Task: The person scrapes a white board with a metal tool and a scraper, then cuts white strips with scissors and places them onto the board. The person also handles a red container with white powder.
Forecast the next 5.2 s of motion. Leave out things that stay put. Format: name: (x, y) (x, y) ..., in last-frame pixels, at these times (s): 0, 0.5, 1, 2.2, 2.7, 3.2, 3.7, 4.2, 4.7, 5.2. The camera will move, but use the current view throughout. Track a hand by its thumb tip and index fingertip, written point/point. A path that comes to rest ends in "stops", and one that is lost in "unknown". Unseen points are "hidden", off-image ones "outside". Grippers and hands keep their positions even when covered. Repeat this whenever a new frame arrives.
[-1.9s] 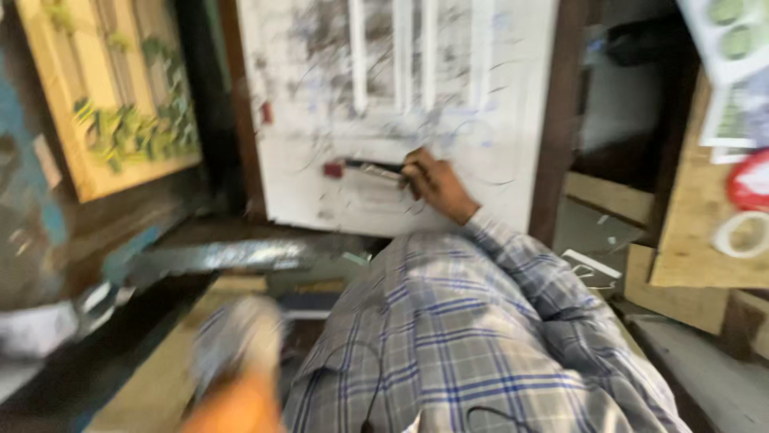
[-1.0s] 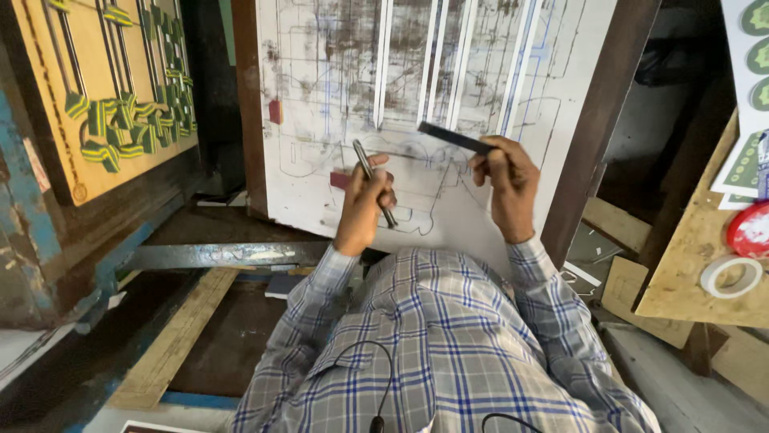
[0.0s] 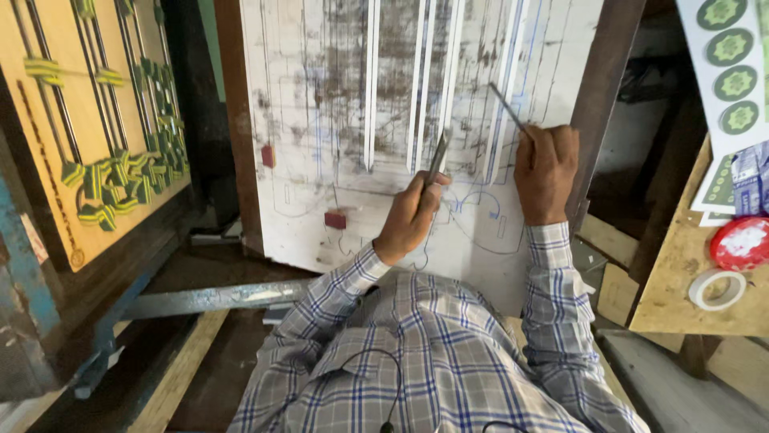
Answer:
silver metal rod: (434, 168) (464, 154) (410, 164) (445, 197) (482, 130) (405, 165) (393, 152) (376, 75) (359, 155) (437, 129)
flat dark scraper blade: (513, 114) (507, 113) (534, 104) (508, 85) (506, 85) (537, 24) outside outside (461, 107) (454, 94)
left hand: (438, 191)/(446, 179) (465, 152)/(465, 109) (399, 187)/(399, 162) (452, 223)/(458, 205) (505, 148)/(508, 139) (431, 184)/(434, 183) (403, 174)/(410, 172) (382, 108)/(397, 108) (361, 178)/(374, 178) (424, 154)/(427, 137)
right hand: (524, 134)/(529, 129) (522, 137)/(524, 130) (552, 108)/(548, 108) (532, 60)/(523, 60) (529, 60)/(516, 56) (562, 19)/(563, 20) outside (561, 12)/(565, 14) (472, 129)/(475, 128) (469, 124)/(471, 126)

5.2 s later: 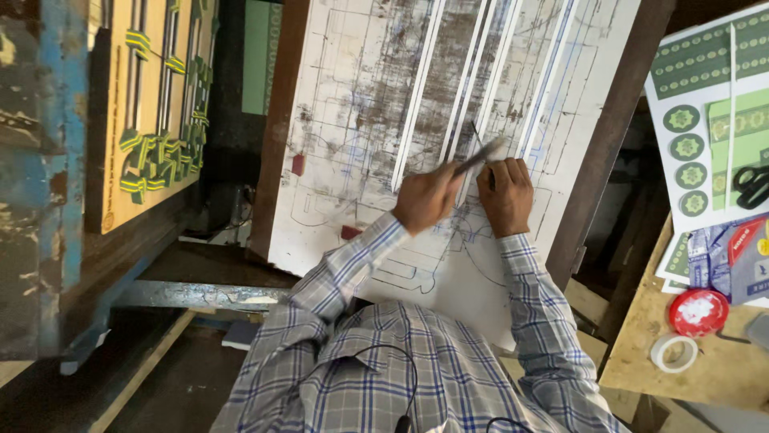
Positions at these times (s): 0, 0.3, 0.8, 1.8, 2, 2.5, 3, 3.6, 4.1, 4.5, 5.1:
silver metal rod: (469, 164) (427, 161) (402, 202) (411, 147) (356, 184) (370, 195) (384, 192) (437, 151) (445, 139) (370, 151) (388, 190)
flat dark scraper blade: (479, 140) (502, 135) (492, 124) (491, 113) (490, 111) (465, 141) (460, 140) (458, 136) (456, 139) (455, 136) (453, 131)
left hand: (454, 182)/(456, 170) (423, 184)/(424, 181) (410, 225)/(414, 234) (423, 182)/(427, 187) (372, 206)/(381, 210) (381, 216)/(387, 223) (391, 217)/(392, 222) (427, 185)/(430, 170) (437, 160)/(428, 150) (377, 178)/(382, 180) (401, 214)/(405, 218)
right hand: (488, 167)/(490, 169) (512, 150)/(513, 154) (506, 116)/(501, 112) (508, 110)/(507, 108) (514, 106)/(515, 105) (469, 162)/(474, 157) (462, 159)/(466, 160) (461, 159)/(464, 162) (458, 159)/(459, 159) (484, 124)/(478, 127) (470, 114)/(463, 113)

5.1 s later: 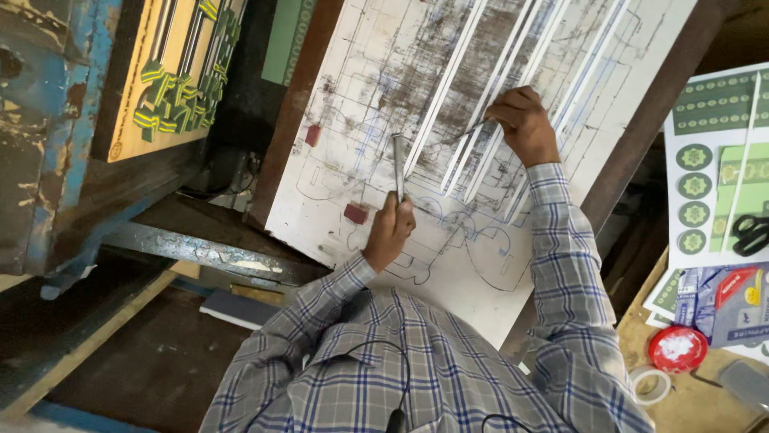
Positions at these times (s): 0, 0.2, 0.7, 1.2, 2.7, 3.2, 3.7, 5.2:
silver metal rod: (399, 176) (438, 157) (453, 124) (350, 186) (414, 115) (380, 120) (360, 168) hidden
flat dark scraper blade: (473, 127) (474, 125) (476, 127) (494, 92) (437, 132) (444, 116) (443, 103) (457, 74)
left hand: (408, 201)/(411, 207) (440, 191)/(439, 192) (461, 165)/(461, 163) (367, 208)/(372, 216) (399, 152)/(399, 141) (383, 149)/(383, 144) (366, 194)/(370, 199) outside
right hand: (493, 113)/(487, 111) (493, 113)/(485, 108) (499, 115)/(485, 110) (502, 91)/(507, 93) (438, 140)/(440, 144) (450, 127)/(452, 127) (459, 90)/(447, 82) (475, 67)/(473, 58)

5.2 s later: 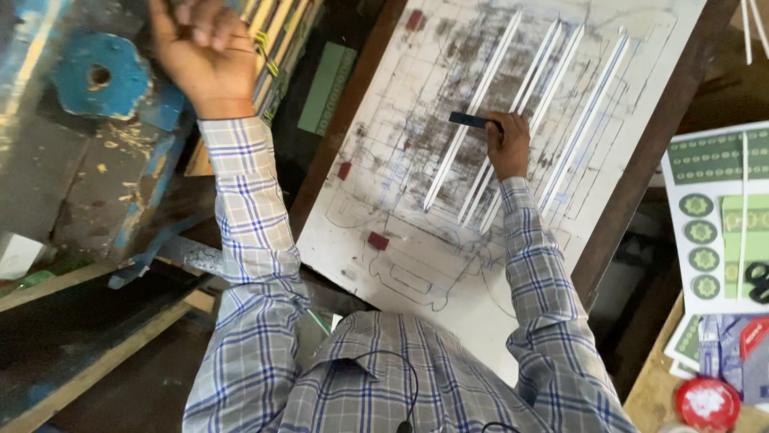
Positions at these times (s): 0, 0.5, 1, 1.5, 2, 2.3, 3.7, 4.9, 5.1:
flat dark scraper blade: (473, 121) (468, 136) (424, 141) (438, 148) (440, 155) (438, 154) (441, 153) (465, 160) (449, 149)
left hand: outside/(170, 10) (396, 141)/(398, 119) (425, 138)/(424, 133) (431, 157)/(437, 143) (436, 160)/(437, 145) (437, 161)/(439, 147) (445, 158)/(439, 146) (455, 162)/(459, 151) (445, 151)/(446, 140)
right hand: (489, 117)/(487, 109) (480, 124)/(477, 124) (470, 140)/(460, 125) (457, 146)/(450, 139) (456, 158)/(453, 149) (454, 141)/(455, 134) (477, 139)/(470, 132) (488, 172)/(489, 164) (486, 172)/(489, 165)

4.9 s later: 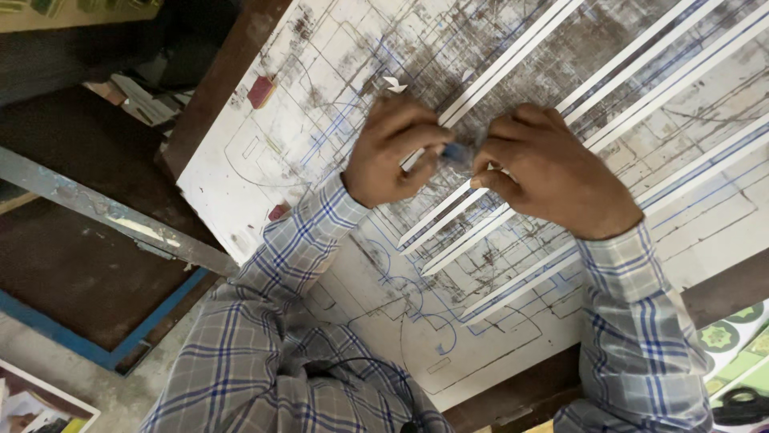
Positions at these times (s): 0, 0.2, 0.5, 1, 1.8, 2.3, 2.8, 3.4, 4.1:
flat dark scraper blade: (451, 152) (430, 125) (432, 123) (466, 159) (488, 198) (488, 201) (498, 215) (487, 194) (531, 240)
left hand: (436, 146)/(447, 134) (424, 125)/(430, 110) (428, 121)/(432, 106) (460, 160)/(469, 143) (473, 199)/(487, 189) (482, 211)/(497, 197) (489, 221)/(503, 211) (480, 196)/(483, 182) (519, 246)/(534, 233)
right hand: (477, 188)/(485, 174) (476, 182)/(487, 173) (487, 152)/(496, 145) (541, 129)/(530, 124) (507, 195)/(504, 189) (515, 194)/(515, 188) (512, 212)/(514, 206) (518, 149)/(539, 154) (511, 136)/(543, 153)

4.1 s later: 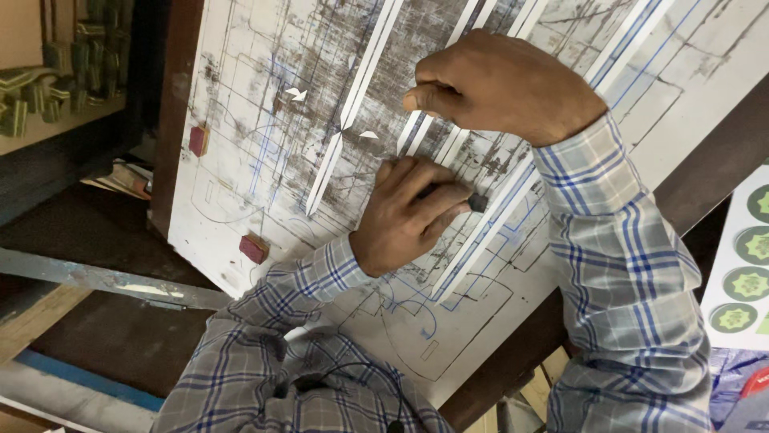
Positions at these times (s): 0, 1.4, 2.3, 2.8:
flat dark scraper blade: (471, 200) (479, 211) (506, 307) (476, 316)
left hand: (464, 209)/(468, 191) (453, 223)/(466, 204) (497, 295)/(523, 284) (475, 334)/(498, 280)
right hand: (409, 104)/(455, 109) (406, 105)/(442, 103) (406, 106)/(441, 103) (410, 103)/(435, 103)

